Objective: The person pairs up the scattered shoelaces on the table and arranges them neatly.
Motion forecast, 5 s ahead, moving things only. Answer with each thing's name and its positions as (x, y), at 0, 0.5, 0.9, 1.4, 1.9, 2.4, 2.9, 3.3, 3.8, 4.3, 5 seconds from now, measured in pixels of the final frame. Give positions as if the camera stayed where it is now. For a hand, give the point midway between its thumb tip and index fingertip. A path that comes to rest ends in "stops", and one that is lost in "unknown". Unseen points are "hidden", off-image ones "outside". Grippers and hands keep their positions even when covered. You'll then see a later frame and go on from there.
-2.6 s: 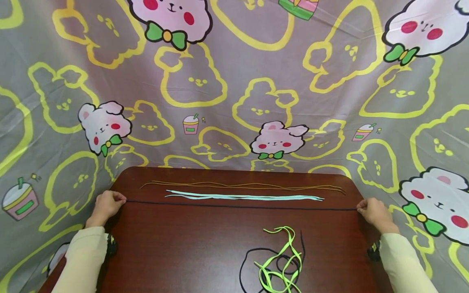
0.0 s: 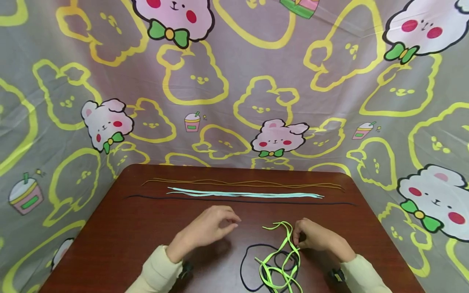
navy shoelace: (258, 247) (268, 246) (275, 245) (251, 239) (238, 240) (229, 233) (221, 218) (227, 199) (233, 198) (240, 197) (250, 199)
left hand: (238, 224) (275, 241) (278, 244) (256, 220) (251, 214) (243, 211) (233, 201) (229, 201) (225, 203) (218, 208) (198, 213)
right hand: (296, 247) (285, 245) (277, 229) (279, 214) (284, 211) (297, 203) (313, 195) (329, 191) (356, 184) (367, 177) (387, 176)

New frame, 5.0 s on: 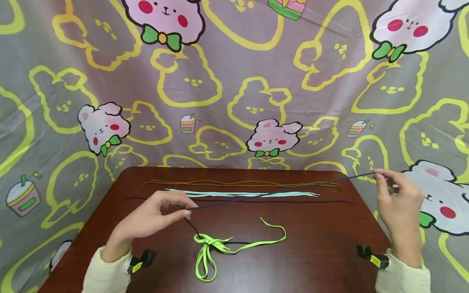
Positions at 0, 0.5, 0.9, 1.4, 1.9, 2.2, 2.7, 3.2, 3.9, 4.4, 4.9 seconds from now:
navy shoelace: (245, 199) (251, 193) (249, 188) (248, 183) (245, 184) (245, 187) (241, 194) (239, 201) (239, 208) (238, 205) (237, 202)
left hand: (191, 212) (164, 202) (135, 192) (116, 180) (111, 182) (114, 186) (116, 190) (114, 199) (116, 209) (116, 206) (118, 202)
right hand: (377, 172) (390, 177) (391, 180) (386, 180) (382, 182) (379, 185) (367, 196) (366, 206) (362, 212) (359, 211) (355, 208)

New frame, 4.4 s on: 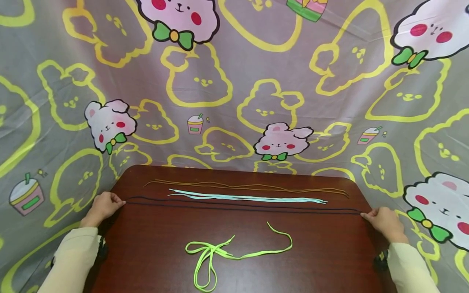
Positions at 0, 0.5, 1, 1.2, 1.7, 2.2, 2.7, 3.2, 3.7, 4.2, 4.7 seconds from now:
neon green shoelace: (237, 258) (237, 258) (237, 258) (237, 258) (237, 258) (237, 258) (237, 258) (236, 259) (245, 244) (251, 236) (254, 229)
left hand: (120, 205) (122, 202) (123, 202) (124, 200) (150, 182) (214, 197) (231, 237) (236, 248) (242, 249) (246, 242) (246, 238)
right hand: (367, 221) (364, 218) (365, 217) (365, 215) (335, 200) (261, 232) (254, 260) (247, 257) (248, 246) (260, 240) (274, 227)

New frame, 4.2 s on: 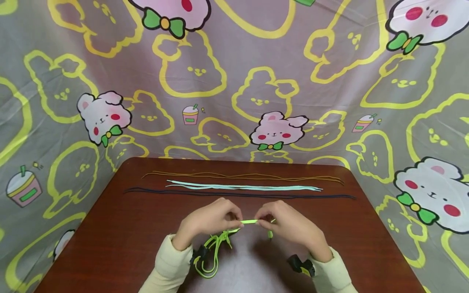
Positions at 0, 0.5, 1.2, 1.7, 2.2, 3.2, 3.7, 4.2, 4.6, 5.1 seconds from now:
neon green shoelace: (247, 222) (250, 216) (251, 201) (251, 193) (248, 187) (240, 192) (237, 192) (237, 196) (238, 200) (241, 201)
left hand: (242, 229) (241, 224) (226, 206) (207, 194) (193, 185) (166, 191) (161, 190) (156, 194) (155, 198) (157, 200)
right hand: (256, 226) (269, 213) (285, 207) (297, 198) (301, 193) (308, 192) (313, 195) (318, 201) (324, 205) (326, 205)

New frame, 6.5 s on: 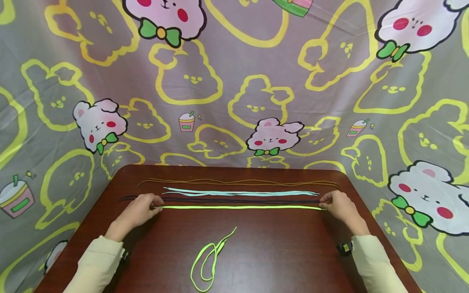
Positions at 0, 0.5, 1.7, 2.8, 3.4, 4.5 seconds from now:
neon green shoelace: (206, 263) (206, 263) (209, 261) (227, 244) (219, 225) (219, 203)
left hand: (162, 209) (191, 224) (219, 233) (244, 229) (234, 216) (199, 209)
right hand: (320, 206) (281, 209) (232, 241) (249, 221) (273, 208) (297, 198)

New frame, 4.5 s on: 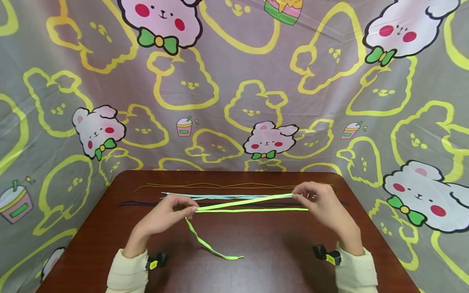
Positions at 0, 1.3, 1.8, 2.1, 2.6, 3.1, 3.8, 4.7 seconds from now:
neon green shoelace: (216, 206) (229, 203) (237, 203) (238, 204) (237, 207) (236, 207) (238, 215) (238, 214)
left hand: (197, 212) (174, 208) (165, 207) (161, 207) (155, 209) (150, 208) (150, 217) (153, 217)
right hand: (293, 199) (312, 199) (317, 202) (319, 200) (322, 205) (325, 208) (326, 217) (324, 217)

